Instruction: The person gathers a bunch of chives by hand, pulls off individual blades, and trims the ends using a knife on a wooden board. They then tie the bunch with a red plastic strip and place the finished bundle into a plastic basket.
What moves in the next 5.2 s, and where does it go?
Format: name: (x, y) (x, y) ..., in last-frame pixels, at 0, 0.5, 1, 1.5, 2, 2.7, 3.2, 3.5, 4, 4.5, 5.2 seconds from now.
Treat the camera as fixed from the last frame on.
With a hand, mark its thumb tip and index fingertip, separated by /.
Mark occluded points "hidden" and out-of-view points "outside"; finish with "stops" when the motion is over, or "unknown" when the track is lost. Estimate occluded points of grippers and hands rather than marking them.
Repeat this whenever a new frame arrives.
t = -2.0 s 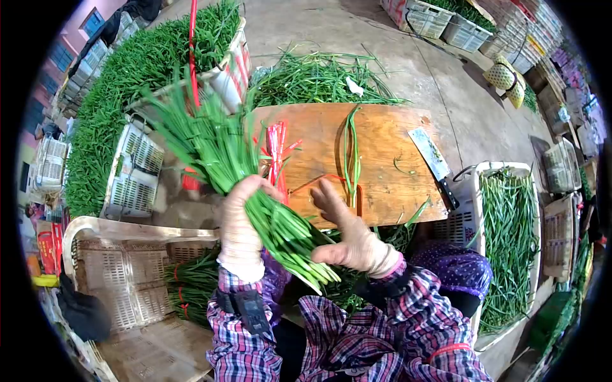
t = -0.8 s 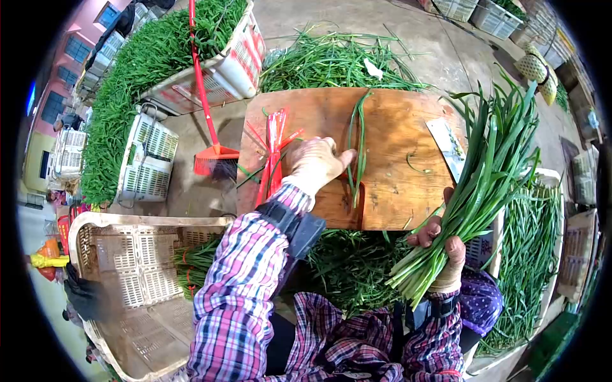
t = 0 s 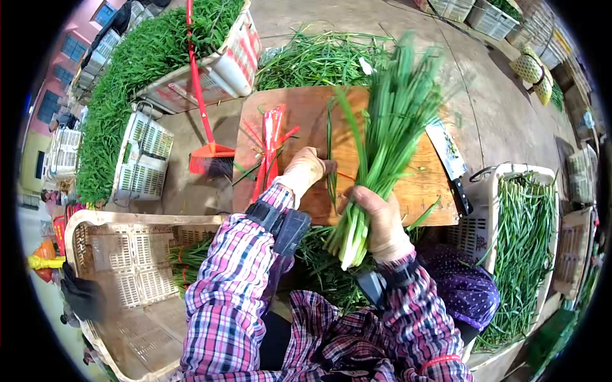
bunch of green chives: (385, 158) (365, 134) (355, 130) (350, 138) (357, 132) stops
red plastic strip: (345, 177) (393, 174) (373, 164) (376, 155) (367, 154) (362, 157) (370, 142) stops
single chive blade: hidden hidden hidden hidden hidden hidden hidden (333, 203) (294, 229) (330, 314) hidden
left hand: (336, 163)/(326, 160) (328, 159)/(326, 165) (314, 165)/(305, 161) (311, 168)/(307, 173) (312, 162)/(309, 170) (296, 153)/(290, 153) (342, 199)/(323, 197) (333, 201)/(328, 209) (289, 270)/(284, 278) (288, 328)/(286, 319) (514, 333)/(506, 333)
right hand: (361, 189)/(357, 184) (347, 161)/(359, 144) (340, 160)/(363, 138) (359, 167)/(384, 145) (376, 200)/(378, 186) (343, 212)/(333, 220) (344, 230)/(334, 232) (350, 232)/(342, 233) (365, 245)/(354, 244) (397, 281)/(385, 273) (484, 341)/(481, 332)

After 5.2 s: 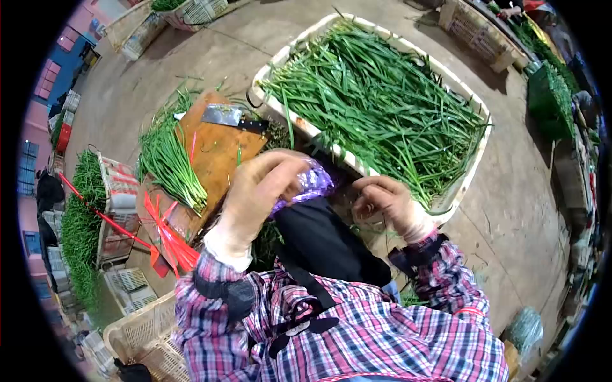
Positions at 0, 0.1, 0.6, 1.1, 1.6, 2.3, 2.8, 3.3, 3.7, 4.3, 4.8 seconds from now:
bunch of green chives: hidden hidden hidden hidden (418, 84) (408, 86) (410, 95) (411, 104) (415, 100) (407, 120) (407, 139)
left hand: (295, 159)/(306, 166) (340, 132)/(352, 140) (388, 136)/(397, 141) (368, 128)/(378, 132) (378, 131)/(388, 136) (380, 134)/(391, 139) (380, 136)/(390, 140) (378, 136)/(390, 141) (419, 162)/(420, 166) (409, 162)/(414, 166) (404, 154)/(413, 163)
right hand: (368, 187)/(357, 184) (395, 179)/(387, 174) (440, 156)/(451, 126) (434, 167)/(445, 132) (450, 131)/(459, 98) (448, 119)/(457, 105) (444, 140)/(455, 128) (445, 141)/(456, 119) (448, 152)/(457, 124) (415, 194)/(429, 152) (425, 182)/(431, 173)

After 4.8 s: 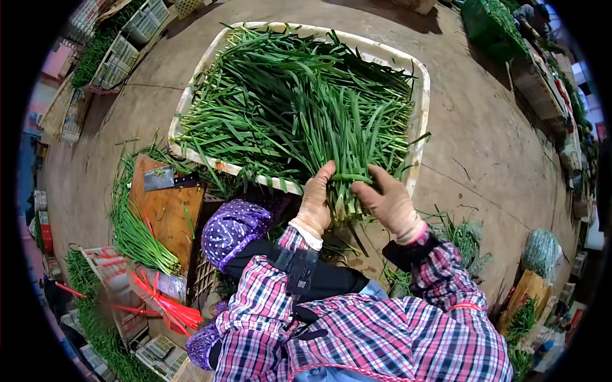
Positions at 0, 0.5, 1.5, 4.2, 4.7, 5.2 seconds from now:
bunch of green chives: (330, 138) (331, 144) (266, 179) (130, 191) (124, 257) (185, 350)
left hand: (329, 159)/(344, 162) (327, 182)/(336, 181) (234, 225)/(267, 211) (137, 213)/(123, 204) (105, 273)/(107, 264) (158, 370)/(154, 363)
right hand: (360, 182)/(367, 166) (336, 212)/(344, 179) (362, 182)/(347, 152) (117, 220)/(115, 218) (112, 288)/(110, 284) (196, 301)/(180, 274)

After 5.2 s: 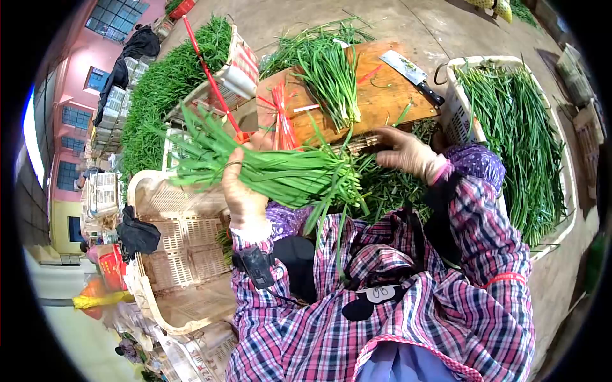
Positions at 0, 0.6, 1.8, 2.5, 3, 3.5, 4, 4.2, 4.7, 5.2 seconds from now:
bunch of green chives: (273, 172) (272, 185) (258, 183) (266, 198) (259, 178) (274, 174) (257, 165) (261, 165) (255, 173) (253, 179)
left hand: (235, 149)/(246, 141) (205, 182)/(214, 181) (191, 175)/(212, 191) (187, 168)/(193, 178) (185, 184)/(201, 169) (207, 183)/(216, 167) (191, 194)/(198, 176) (197, 186)/(209, 173) (188, 189)/(202, 182) (187, 178)/(196, 178)
right hand: (376, 158)/(377, 129) (351, 144)/(336, 148) (347, 140)/(345, 140) (314, 182)/(304, 174) (380, 191)/(367, 137) (362, 91)/(357, 89) (351, 155)/(351, 122) (317, 149)/(317, 137) (391, 195)/(378, 165) (333, 174)/(332, 166)

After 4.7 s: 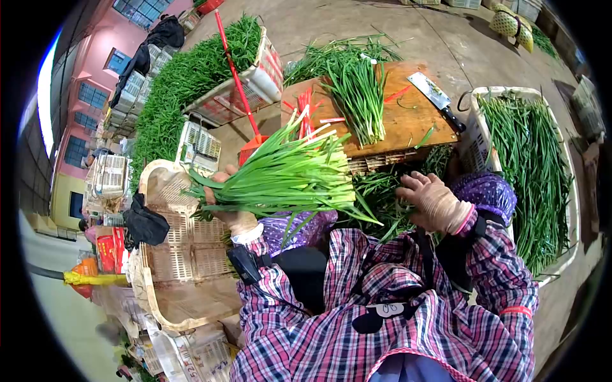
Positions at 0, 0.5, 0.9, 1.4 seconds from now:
bunch of green chives: (277, 179) (280, 185) (281, 187) (289, 193)
left hand: (207, 185)/(222, 180) (209, 174)/(219, 176) (204, 178)/(210, 179) (203, 185)/(208, 183)
right hand: (410, 215)/(401, 185) (361, 189)/(359, 181) (377, 195)/(365, 195) (387, 193)/(378, 215)

